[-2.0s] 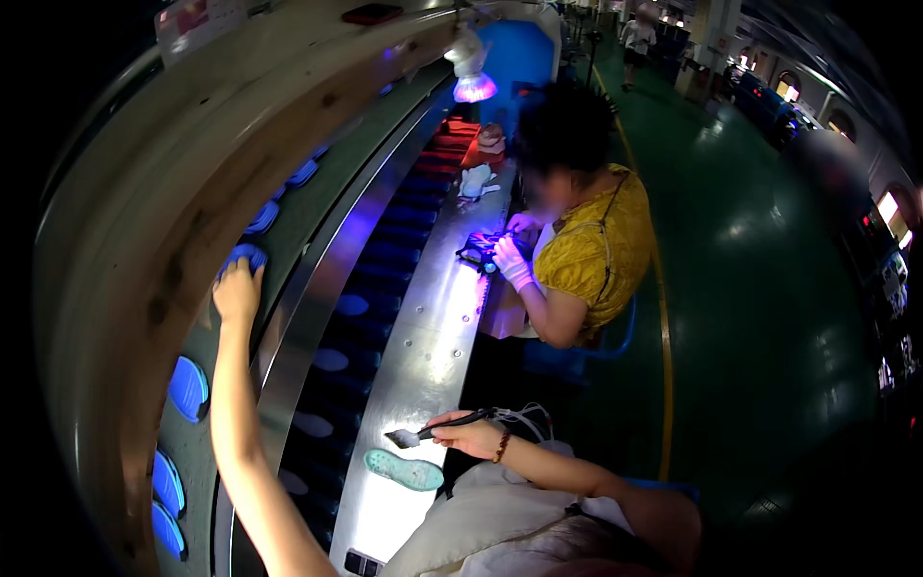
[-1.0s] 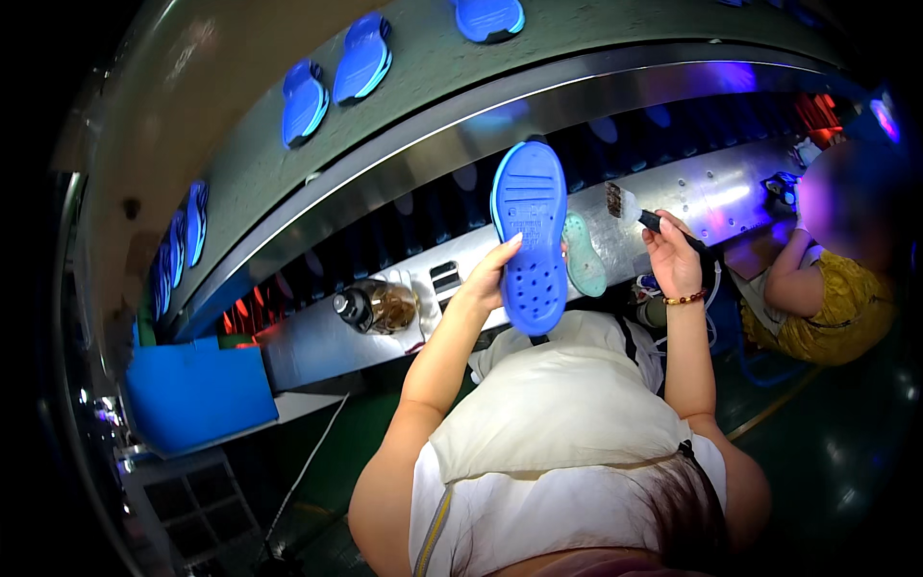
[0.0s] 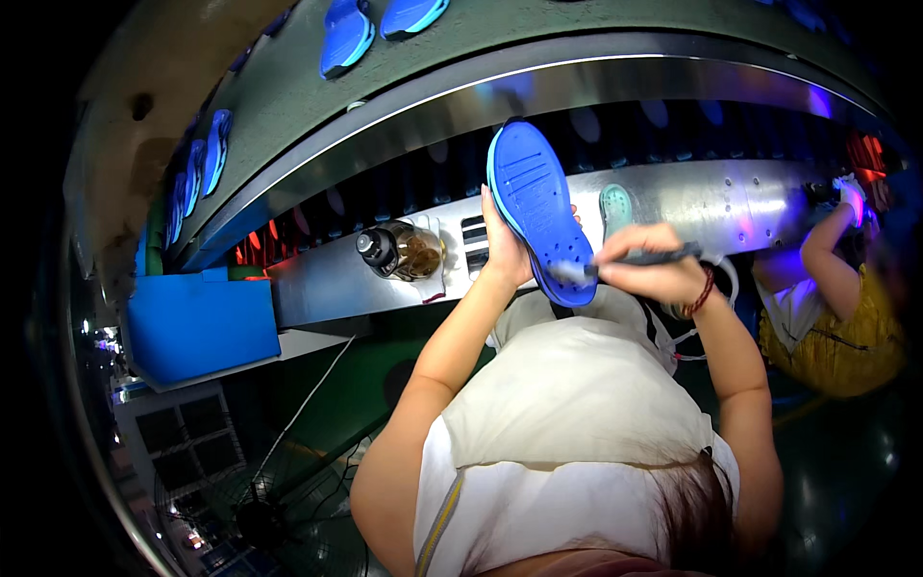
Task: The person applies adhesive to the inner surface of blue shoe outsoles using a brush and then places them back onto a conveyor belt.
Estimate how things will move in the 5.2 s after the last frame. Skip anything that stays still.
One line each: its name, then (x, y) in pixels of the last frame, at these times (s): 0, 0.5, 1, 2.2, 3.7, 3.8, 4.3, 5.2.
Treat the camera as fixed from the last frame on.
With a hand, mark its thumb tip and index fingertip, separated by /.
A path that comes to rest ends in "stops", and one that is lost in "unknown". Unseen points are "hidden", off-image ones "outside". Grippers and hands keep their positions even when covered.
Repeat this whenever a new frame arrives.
black-handled glue brush: (623, 263) (622, 196) (650, 253) (640, 258) (666, 279) (662, 234) (656, 259) (652, 238)
blue shoe outsole: (541, 212) (570, 204) (526, 169) (615, 154) (554, 203) (559, 192) (552, 186) (549, 159)
left hand: (480, 187)/(557, 185) (507, 170)/(596, 177) (449, 163)/(553, 134) (559, 164)/(597, 163) (458, 155)/(517, 163) (493, 153)/(588, 159) (491, 149)/(569, 139) (488, 116)/(568, 110)
right hand: (610, 272)/(601, 260) (622, 213)/(613, 196) (630, 274)/(625, 257) (635, 269)/(625, 248) (671, 285)/(665, 265) (664, 243)/(658, 224) (643, 269)/(638, 255) (660, 244)/(651, 230)

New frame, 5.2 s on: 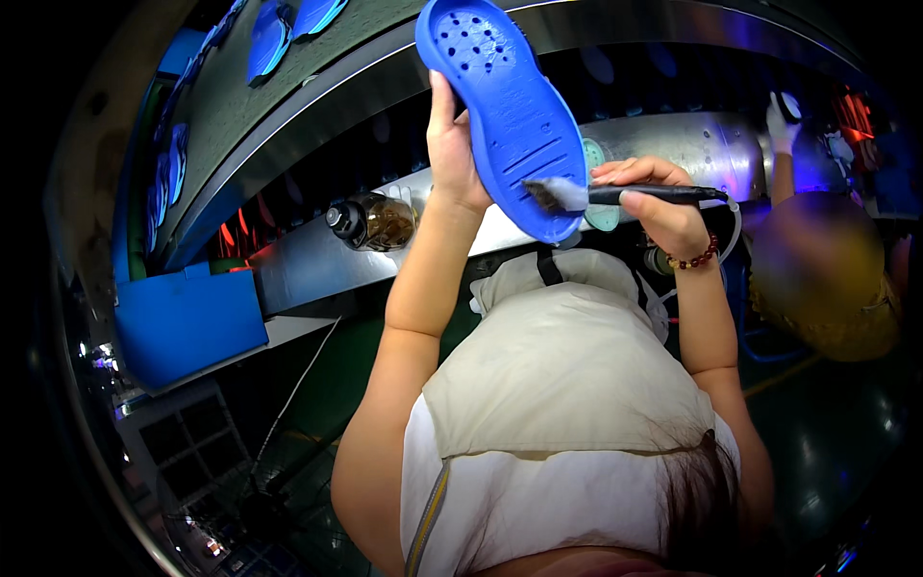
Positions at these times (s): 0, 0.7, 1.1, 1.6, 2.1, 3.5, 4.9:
black-handled glue brush: (617, 193) (602, 225) (643, 245) (671, 228) (669, 179) (725, 207) (702, 168)
blue shoe outsole: (505, 120) (540, 95) (593, 179) (585, 197) (593, 179) outside outside
blue shoe outsole: hidden hidden hidden hidden hidden outside (642, 179)
left hand: (433, 81)/(518, 66) (481, 96)/(536, 86) (556, 142)/(578, 163) (568, 158)/(579, 175) (565, 154)/(599, 168) outside (580, 141)/(659, 154)
right hand: (626, 200)/(615, 185) (595, 239)/(583, 220) (627, 258)/(611, 245) (656, 243)/(645, 228) (658, 175)/(655, 168) (737, 208)/(728, 204) (712, 170)/(703, 157)

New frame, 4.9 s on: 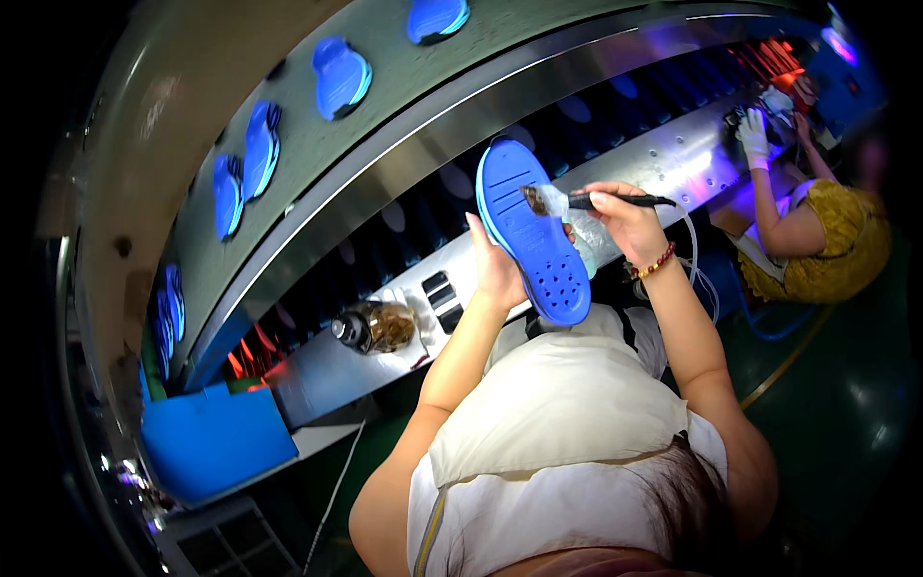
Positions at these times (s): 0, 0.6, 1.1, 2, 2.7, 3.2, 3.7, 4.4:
black-handled glue brush: (588, 201) (547, 279) (538, 226) (563, 244) (571, 257) (592, 269) (577, 239) (556, 302)
blue shoe outsole: (534, 231) (480, 239) (497, 225) (434, 202) (519, 188) (524, 242) (502, 225) (469, 223)
left hand: (463, 215)/(547, 198) (427, 232)/(495, 216) (430, 208)/(506, 187) (365, 214)/(443, 162) (463, 199)/(503, 193) (490, 220)/(517, 229) (431, 212)/(465, 221) (399, 205)/(472, 173)
right hand: (598, 198)/(587, 188) (536, 289)/(527, 279) (531, 235)/(520, 223) (563, 266)/(547, 246) (563, 280)/(543, 266) (585, 289)/(566, 281) (584, 255)/(570, 239) (547, 307)/(542, 300)

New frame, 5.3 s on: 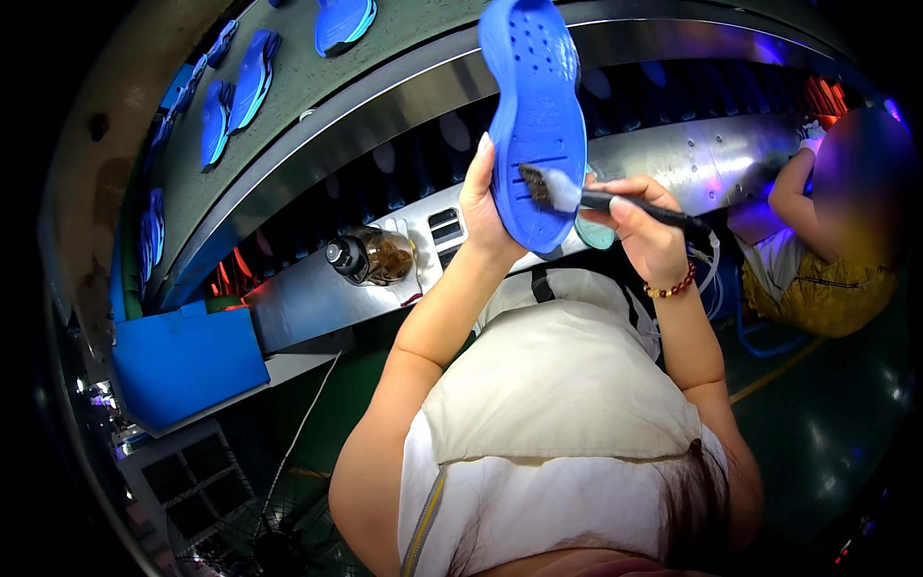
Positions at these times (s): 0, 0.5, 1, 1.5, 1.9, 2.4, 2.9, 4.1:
black-handled glue brush: (606, 201) (614, 188) (618, 221) (635, 241) (620, 197) (639, 220) (672, 197) (698, 201)
blue shoe outsole: (537, 123) (535, 114) (573, 142) (570, 189) (559, 179) (577, 165) outside outside
left hand: (475, 131)/(534, 106) (488, 116)/(523, 98) (517, 116)/(559, 124) (552, 157)/(573, 169) (525, 151)/(557, 159) (550, 142)/(573, 148) outside outside
right hand: (615, 208)/(604, 192) (614, 202)/(604, 180) (607, 245)/(597, 227) (629, 260)/(613, 251) (625, 206)/(611, 193) (620, 218)/(611, 214) (689, 197)/(678, 191) (709, 201)/(695, 190)

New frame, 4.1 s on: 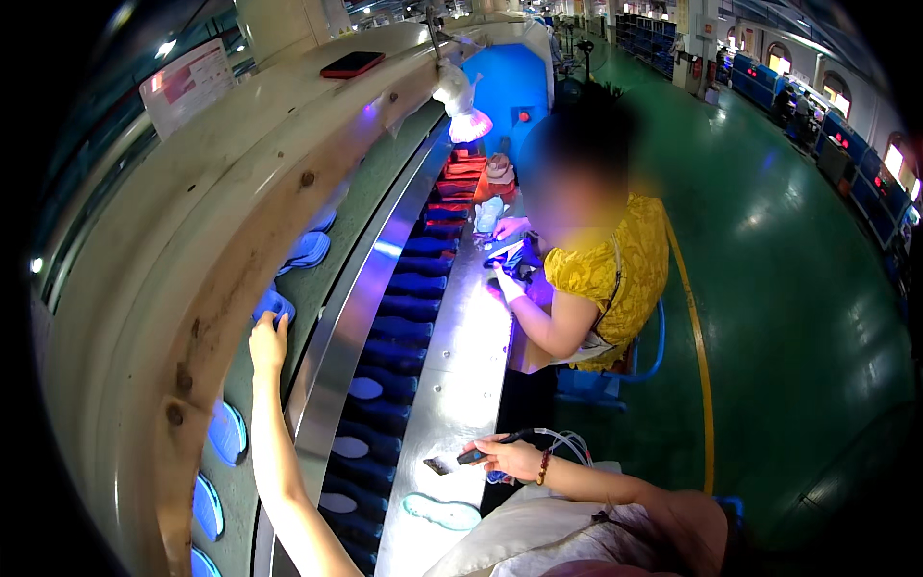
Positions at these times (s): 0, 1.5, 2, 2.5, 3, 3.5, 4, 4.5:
black-handled glue brush: (473, 454) (383, 527) (363, 549) (368, 549) outside outside (399, 551) (428, 574)
blue shoe outsole: (273, 309) (380, 558) (391, 558) (386, 569) (355, 574) outside (328, 561) (381, 536)
left hand: (284, 317)/(274, 318) outside/(367, 547) (352, 573)/(370, 538) outside/(373, 544) outside/(341, 549) outside/(313, 556) outside/(319, 538) (353, 560)/(375, 544)
right hand: (477, 445)/(465, 450) (388, 523)/(373, 522) (360, 557)/(350, 550) (375, 561)/(365, 556) outside outside (403, 548)/(388, 547) outside

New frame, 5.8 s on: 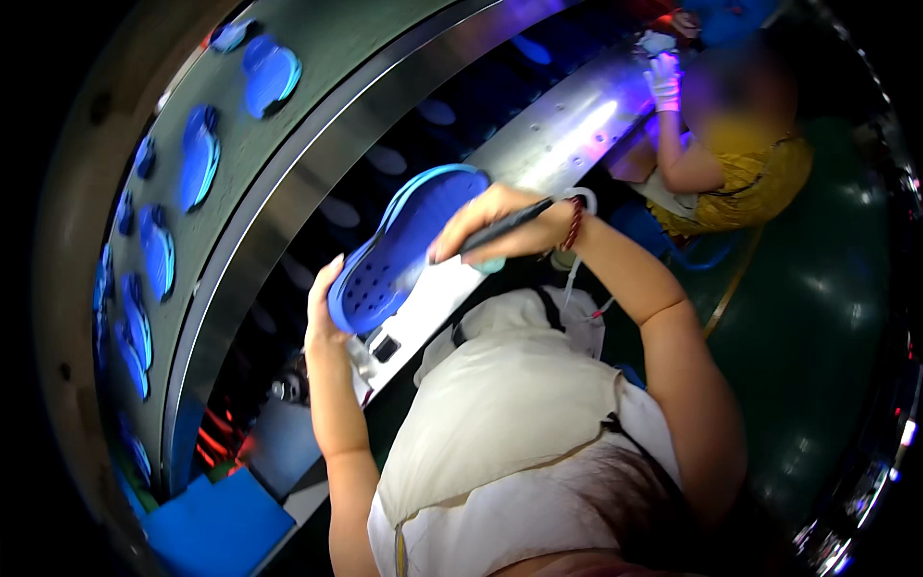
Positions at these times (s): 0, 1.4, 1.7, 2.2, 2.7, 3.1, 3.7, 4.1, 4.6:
black-handled glue brush: (479, 238) (440, 258) (445, 246) (470, 267) (472, 272) (499, 277) (460, 240) (453, 247) (461, 266)
blue shoe outsole: (404, 245) (378, 272) (375, 268) (371, 262) (374, 256) (371, 256) (345, 225) (351, 204) (361, 188)
left hand: (336, 257)/(375, 255) (292, 281)/(349, 222) (286, 275)/(344, 217) (287, 271)/(341, 215) (284, 273)/(345, 209) (278, 267)/(344, 201) (292, 253)/(345, 192) (312, 243)/(357, 192) (319, 218)/(356, 187)
right hand: (470, 265)/(448, 258) (431, 290)/(416, 279) (432, 285)/(414, 275) (451, 292)/(430, 284) (469, 293)/(450, 282) (494, 286)/(474, 274) (474, 235)/(455, 227) (463, 264)/(444, 252) (464, 283)/(447, 274)

